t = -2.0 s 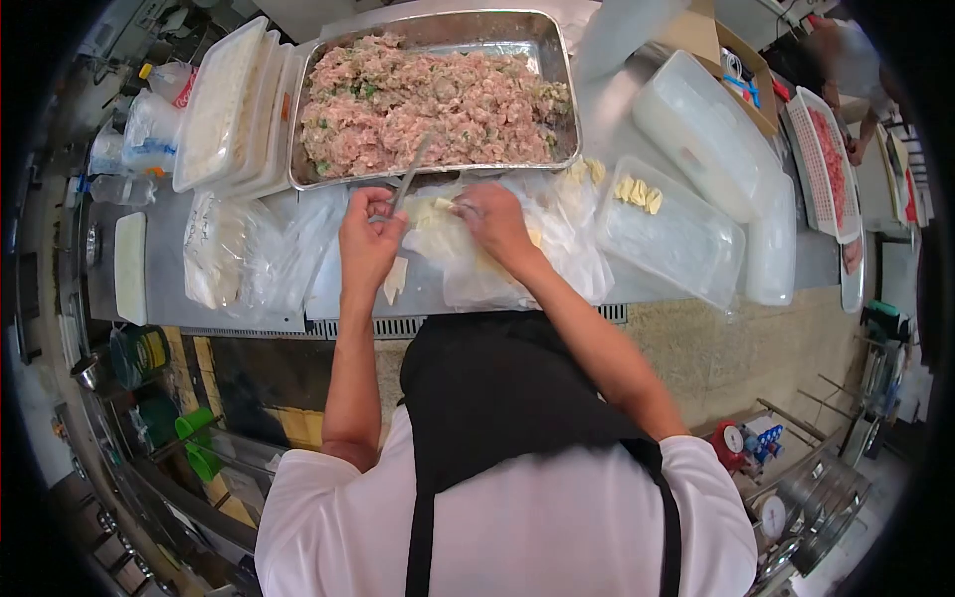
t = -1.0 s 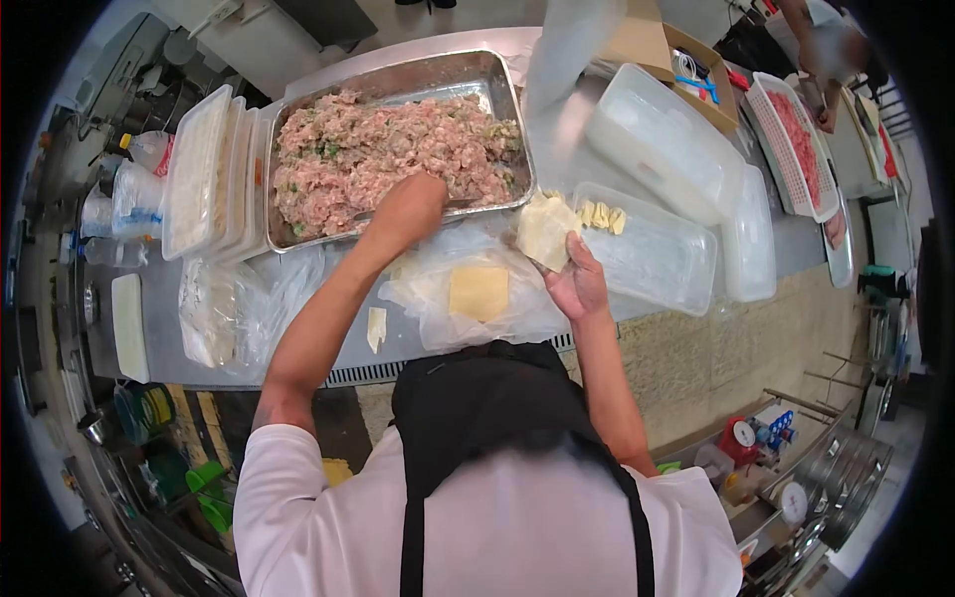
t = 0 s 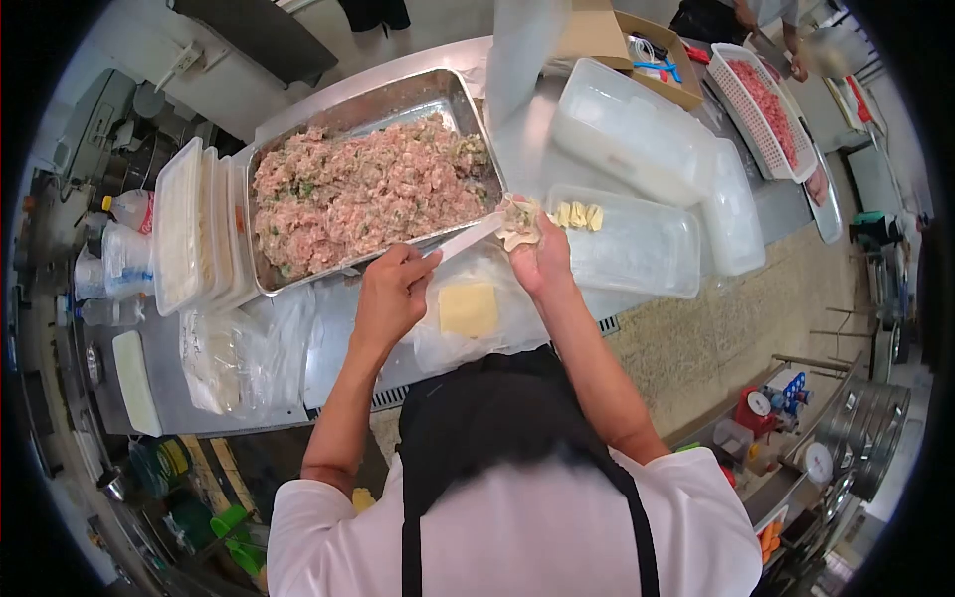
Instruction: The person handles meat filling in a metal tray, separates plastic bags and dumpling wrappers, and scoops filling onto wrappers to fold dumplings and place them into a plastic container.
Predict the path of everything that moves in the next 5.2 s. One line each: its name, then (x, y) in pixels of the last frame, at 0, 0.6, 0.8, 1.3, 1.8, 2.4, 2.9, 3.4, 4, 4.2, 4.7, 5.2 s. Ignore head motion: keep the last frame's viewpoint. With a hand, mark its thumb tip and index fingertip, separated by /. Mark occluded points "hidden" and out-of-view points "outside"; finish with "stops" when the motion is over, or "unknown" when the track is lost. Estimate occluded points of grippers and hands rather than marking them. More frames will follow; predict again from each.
flat metal spatula: (464, 240) (454, 217) (450, 201) (483, 222) (488, 250) (492, 259) (428, 245) (424, 255) (400, 282) (414, 294) (415, 306) (459, 335)
yellow dumpling wrapper: (518, 222) (544, 217) (546, 222) (519, 224) (535, 223) (525, 235) (619, 227) (615, 218) (606, 222) stops
left hand: (429, 275)/(440, 254) (433, 225)/(442, 217) (428, 211)/(428, 209) (438, 246)/(461, 227) (459, 281)/(477, 261) (460, 290)/(476, 267) (409, 287)/(413, 258) (404, 299)/(407, 269) (403, 314)/(401, 275) (404, 326)/(404, 291) (397, 340)/(407, 317) (440, 371)/(449, 348)
right hand: (539, 206)/(516, 192) (571, 204)/(547, 188) (575, 210)/(553, 194) (544, 203)/(517, 188) (560, 210)/(536, 196) (514, 238)/(520, 215) (623, 211)/(623, 231) (618, 216)/(629, 209) (589, 227)/(595, 214) (505, 289)/(506, 273) (504, 332)/(505, 320) (535, 366)/(573, 328)

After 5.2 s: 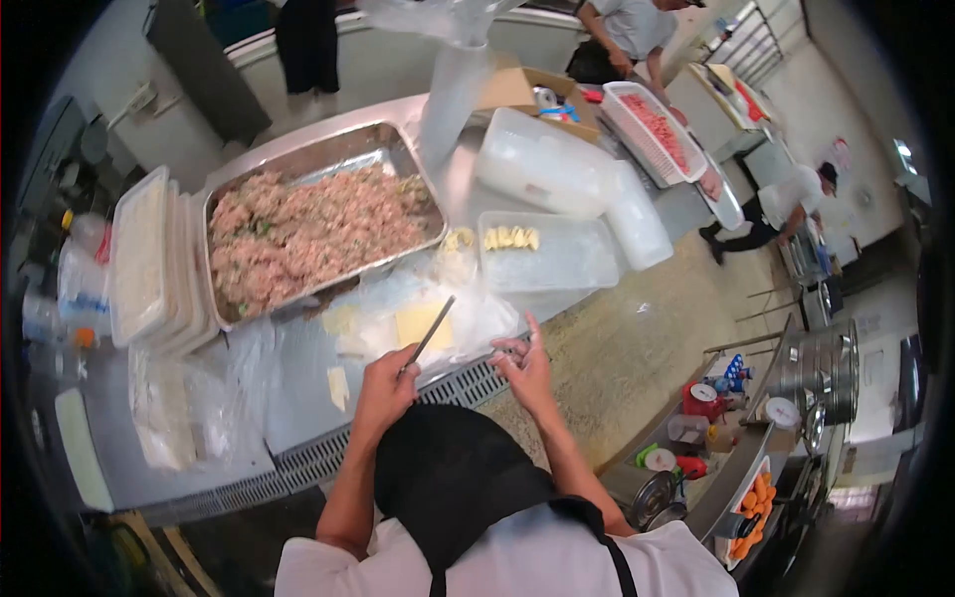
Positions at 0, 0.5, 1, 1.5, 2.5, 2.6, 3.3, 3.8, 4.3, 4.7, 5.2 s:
flat metal spatula: (428, 334) (432, 388) (437, 401) (413, 384) (361, 290) (362, 287) (365, 315) (365, 316) (354, 301) (351, 291) (383, 308)
left hand: (416, 370)/(420, 349) (423, 422)/(422, 398) (429, 438)/(426, 413) (409, 419)/(403, 392) (357, 324)/(355, 299) (357, 320)/(355, 295) (360, 349)/(358, 321) (360, 352)/(359, 324) (351, 334)/(348, 308) (347, 322)/(343, 295) (391, 330)/(384, 331)
right hand: (498, 356)/(524, 318) (479, 407)/(485, 378) (630, 348)/(628, 337) (489, 375)/(483, 372) (422, 343)/(405, 303) (420, 347)/(405, 299) (414, 347)/(415, 300) (410, 349)/(415, 324) (412, 344)/(415, 330) (416, 335)/(419, 327) (417, 325)/(421, 321)

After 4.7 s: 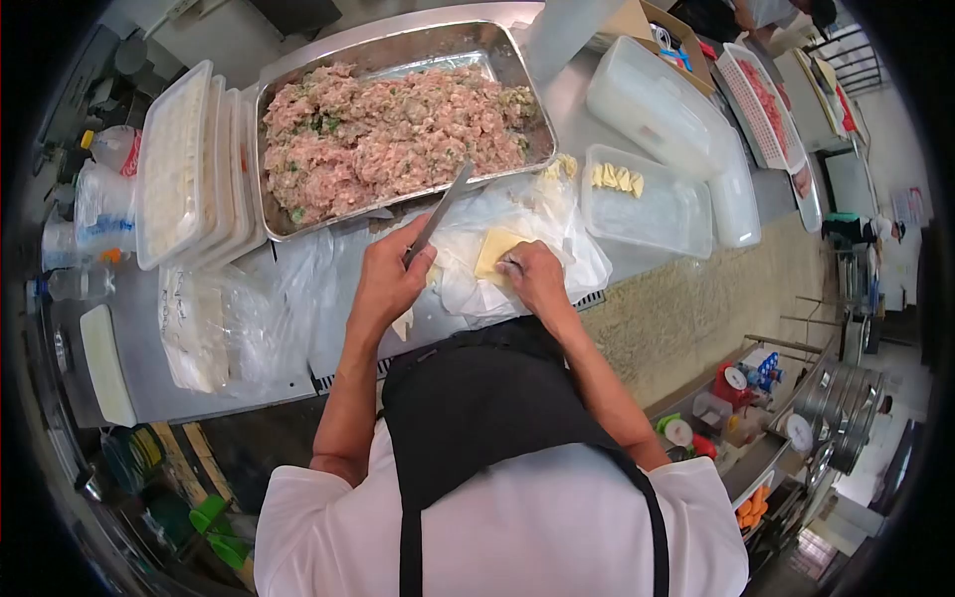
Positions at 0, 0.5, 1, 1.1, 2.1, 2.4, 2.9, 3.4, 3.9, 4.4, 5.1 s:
flat metal spatula: (439, 213) (473, 236) (476, 220) (477, 222) (476, 169) (479, 165) (533, 179) (469, 169) (518, 168) (558, 193) (559, 210)
yellow dumpling wrapper: (500, 254) (497, 255) (506, 254) (508, 256) (587, 215) (577, 206) (555, 173) (581, 179) (567, 183) (573, 174) (568, 196)
left hand: (430, 250)/(428, 217) (479, 264)/(469, 263) (499, 258)/(487, 247) (494, 259)/(485, 250) (450, 174)/(457, 168) (459, 171)/(463, 166) (490, 206)/(514, 183) (443, 196)/(468, 172) (469, 186)/(489, 170) (518, 221)/(535, 204) (525, 235)/(546, 214)
right hand: (502, 270)/(507, 261) (505, 259)/(509, 255) (524, 241)/(524, 240) (536, 231)/(532, 233) (609, 196)/(582, 191) (600, 189)/(580, 183) (585, 161)/(565, 147) (611, 167)/(587, 154) (597, 166)/(571, 151) (604, 160)/(576, 145) (561, 203)/(566, 174)

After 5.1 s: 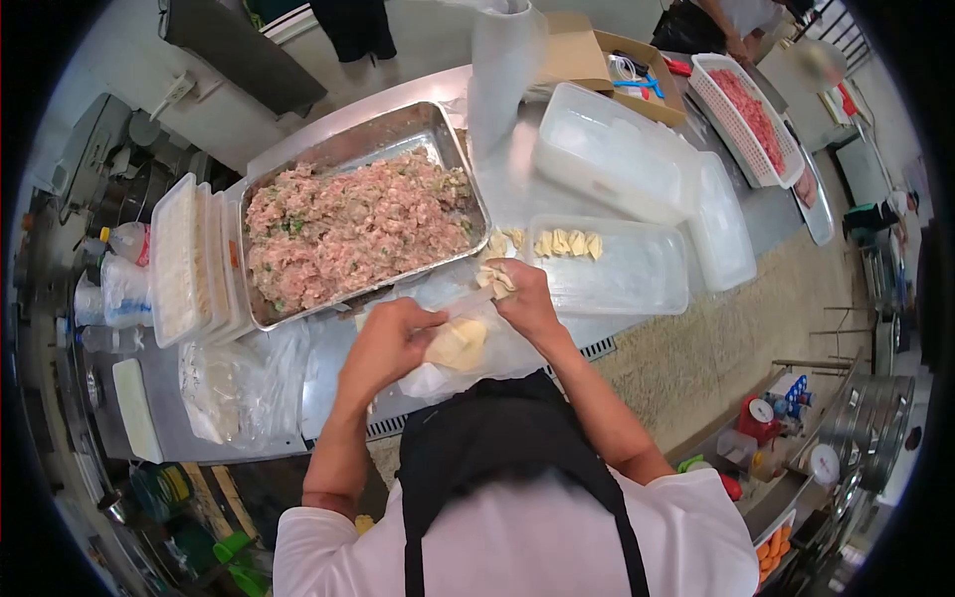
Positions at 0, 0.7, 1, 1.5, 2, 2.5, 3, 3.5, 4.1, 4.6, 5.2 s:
flat metal spatula: (461, 306) (401, 304) (391, 315) (422, 279) (361, 308) (392, 265) (384, 259) (419, 268) (416, 285) (411, 255) (491, 281)
yellow dumpling wrapper: (495, 279) (617, 243) (607, 245) stops
yellow dumpling wrapper: (458, 343) (458, 343) (458, 343) (458, 343) (455, 309) (515, 309) (529, 291) (507, 276) (530, 267) (537, 268) (523, 262)
left hand: (429, 333)/(447, 313) (375, 348)/(378, 321) (370, 361)/(373, 335) (387, 338)/(393, 298) (346, 342)/(349, 311) (372, 273)/(379, 268) (370, 270)/(379, 266) (385, 296)/(413, 272) (390, 308)/(411, 287) (379, 262)/(396, 251) (454, 307)/(468, 290)
right hand: (484, 289)/(486, 260) (604, 241)/(619, 236) (602, 245)/(619, 240) (478, 323)/(474, 313) (467, 317)/(470, 313) (547, 275)/(503, 285) (536, 280)/(522, 270) (525, 257)/(504, 248) (554, 248)/(532, 235) (556, 253)/(539, 237) (547, 244)/(522, 231)

